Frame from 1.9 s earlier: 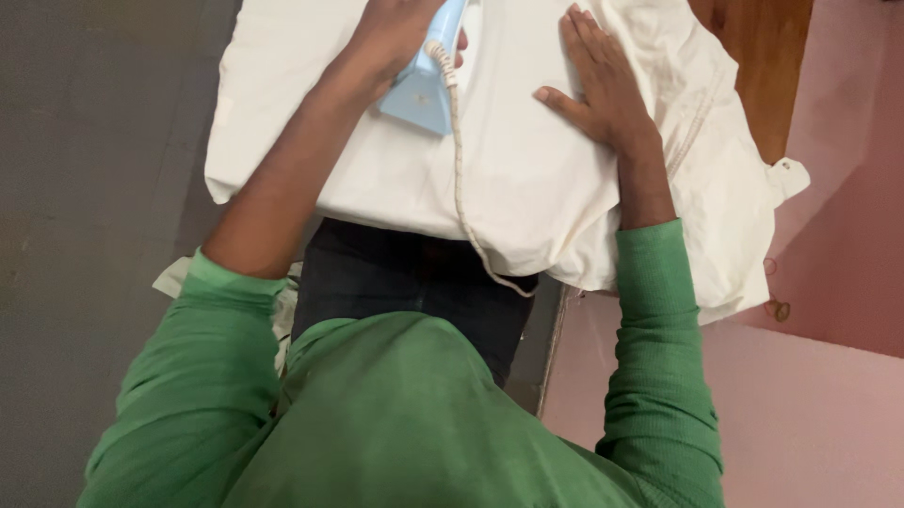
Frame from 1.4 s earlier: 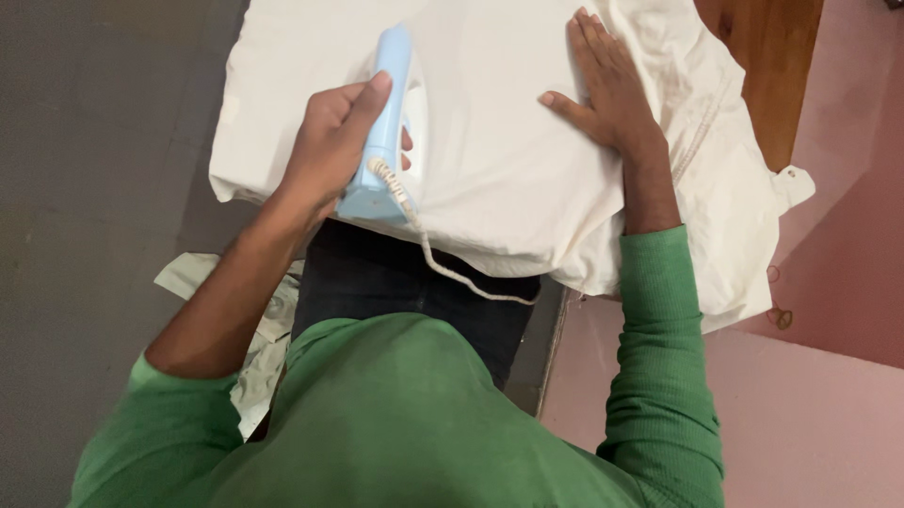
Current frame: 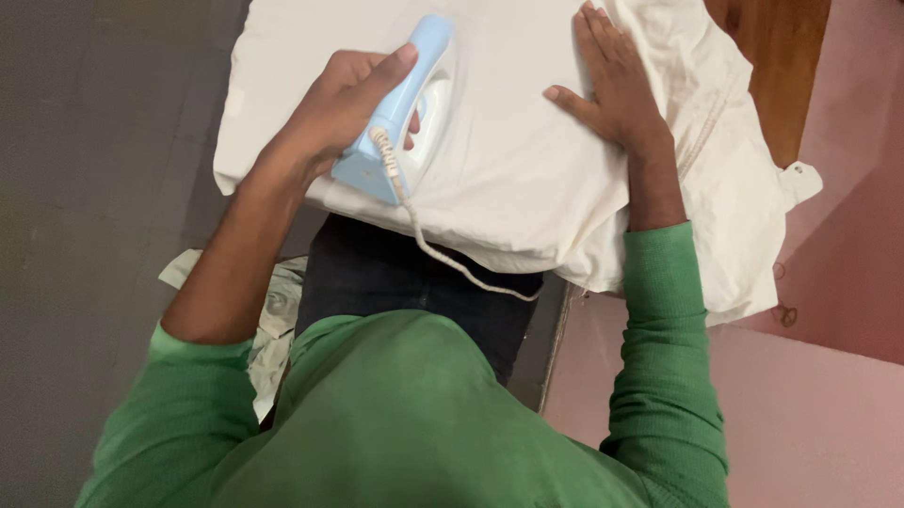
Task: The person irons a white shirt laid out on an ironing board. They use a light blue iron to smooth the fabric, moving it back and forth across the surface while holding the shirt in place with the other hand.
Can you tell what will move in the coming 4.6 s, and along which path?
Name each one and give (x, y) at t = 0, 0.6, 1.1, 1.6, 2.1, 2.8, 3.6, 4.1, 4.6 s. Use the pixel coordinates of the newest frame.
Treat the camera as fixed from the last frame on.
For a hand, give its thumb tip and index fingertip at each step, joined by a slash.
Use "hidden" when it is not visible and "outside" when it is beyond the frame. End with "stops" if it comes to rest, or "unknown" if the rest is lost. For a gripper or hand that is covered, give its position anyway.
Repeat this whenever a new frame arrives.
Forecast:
light blue iron: (408, 114) (463, 54) (458, 144) (493, 125) (530, 107) (546, 155) (565, 147) (544, 135) (530, 115)
left hand: (407, 55)/(416, 100) outside/(497, 24) (481, 96)/(478, 139) (524, 68)/(514, 117) (567, 50)/(549, 101) (581, 116)/(566, 155) (599, 105)/(587, 147) (575, 85)/(566, 131) (560, 64)/(552, 111)
right hand: (547, 92)/(582, 15) (545, 91)/(580, 15) (570, 65)/(581, 15) (578, 56)/(581, 21) (618, 51)/(599, 21) (643, 21)/(633, 20) (646, 18)/(639, 18) (642, 24)/(632, 22) (614, 42)/(613, 26)

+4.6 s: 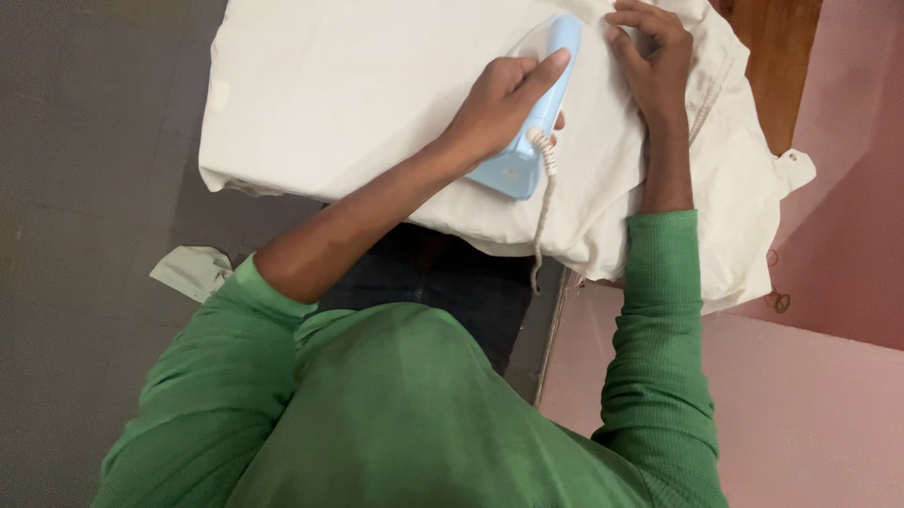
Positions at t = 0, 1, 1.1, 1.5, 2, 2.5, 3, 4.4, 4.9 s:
light blue iron: (530, 110) (416, 47) (412, 38) (384, 81) (347, 92) (317, 36) (329, 101) (427, 113) (494, 47)
left hand: (562, 58)/(553, 105) outside outside (384, 7)/(404, 66) (336, 17)/(360, 73) outside/(334, 1) (308, 28)/(337, 85) (435, 49)/(448, 99) outside/(521, 30)

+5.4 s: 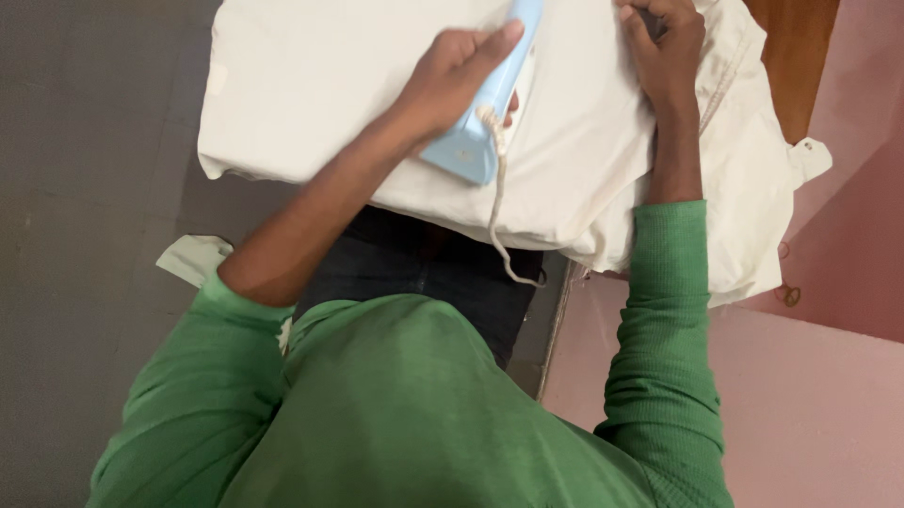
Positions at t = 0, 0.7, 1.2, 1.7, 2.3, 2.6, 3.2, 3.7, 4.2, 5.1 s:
light blue iron: (492, 95) (564, 82) (572, 80) (507, 130) (486, 31) (469, 62) (435, 83) (416, 26) (384, 77) (363, 35)
left hand: (514, 31)/(511, 80) (607, 14)/(591, 70) (613, 22)/(599, 72) (542, 134)/(551, 121) outside/(504, 11) (485, 19)/(498, 29) (444, 45)/(462, 54) outside (379, 34)/(404, 59) outside
right hand: (627, 14)/outside outside outside outside outside/(641, 1) outside outside/(645, 5) (642, 1)/(641, 2) outside/(644, 10) (637, 0)/(640, 10)

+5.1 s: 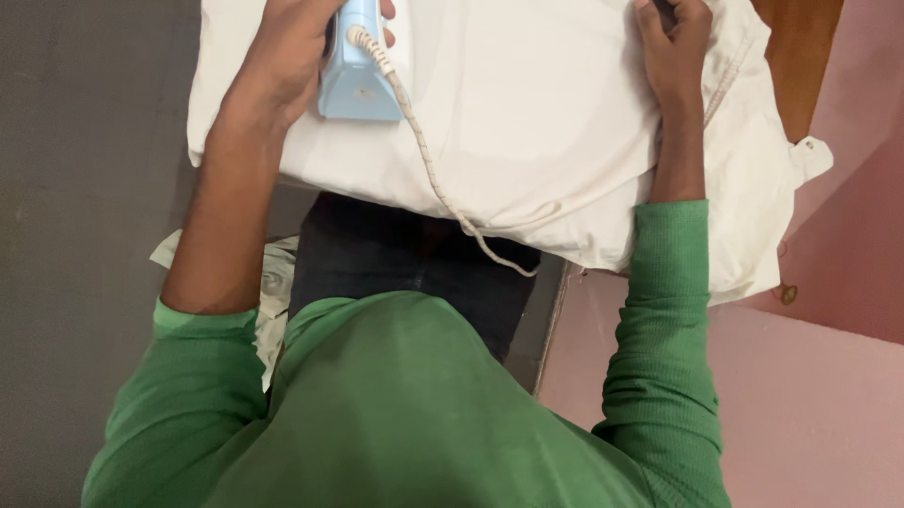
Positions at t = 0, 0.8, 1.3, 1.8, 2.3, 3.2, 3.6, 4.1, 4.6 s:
light blue iron: (362, 37) (385, 78) (436, 36) (443, 109) (490, 81) (509, 109) (538, 88) (593, 45) (584, 79)
left hand: outside/(380, 0) (391, 24)/(411, 53) outside/(473, 10) (459, 80)/(470, 94) (518, 35)/(519, 58) (538, 88)/(542, 102) (574, 67)/(576, 78) (629, 34)/(633, 11) (511, 103)/(517, 60)
right hand: outside/(645, 9) (645, 3)/(647, 1) (641, 1)/(642, 1) outside outside outside outside outside (665, 11)/outside

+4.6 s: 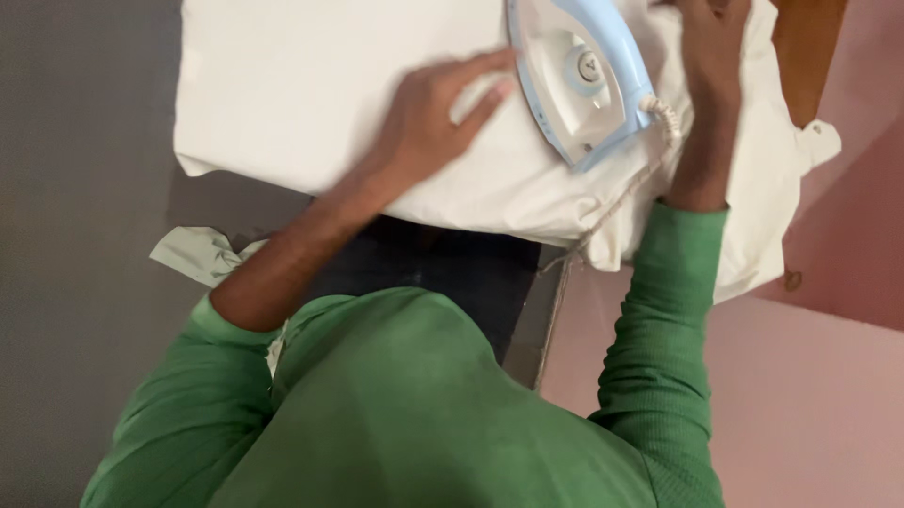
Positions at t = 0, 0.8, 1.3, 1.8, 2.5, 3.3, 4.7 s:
light blue iron: (579, 73) (531, 102) (537, 38) (543, 28) (540, 125) hidden (592, 44)
left hand: (506, 99)/(511, 55) (470, 146)/outside (469, 142)/(411, 4) (474, 133)/(400, 4) (470, 145)/(397, 5) stops
right hand: (659, 1)/outside (543, 96)/(544, 22) outside outside (519, 100)/(557, 58) unknown

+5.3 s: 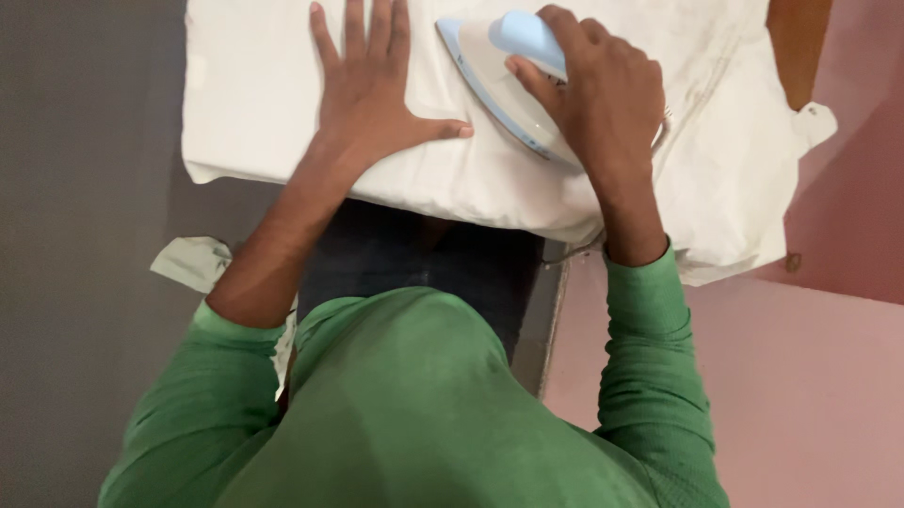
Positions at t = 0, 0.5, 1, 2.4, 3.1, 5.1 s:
light blue iron: (534, 87) (528, 65) (521, 42) (559, 66) (530, 84) (419, 38)
left hand: (469, 138)/outside (472, 138)/outside (472, 131)/outside (476, 111)/outside (519, 87)/(544, 91) outside/(455, 14)

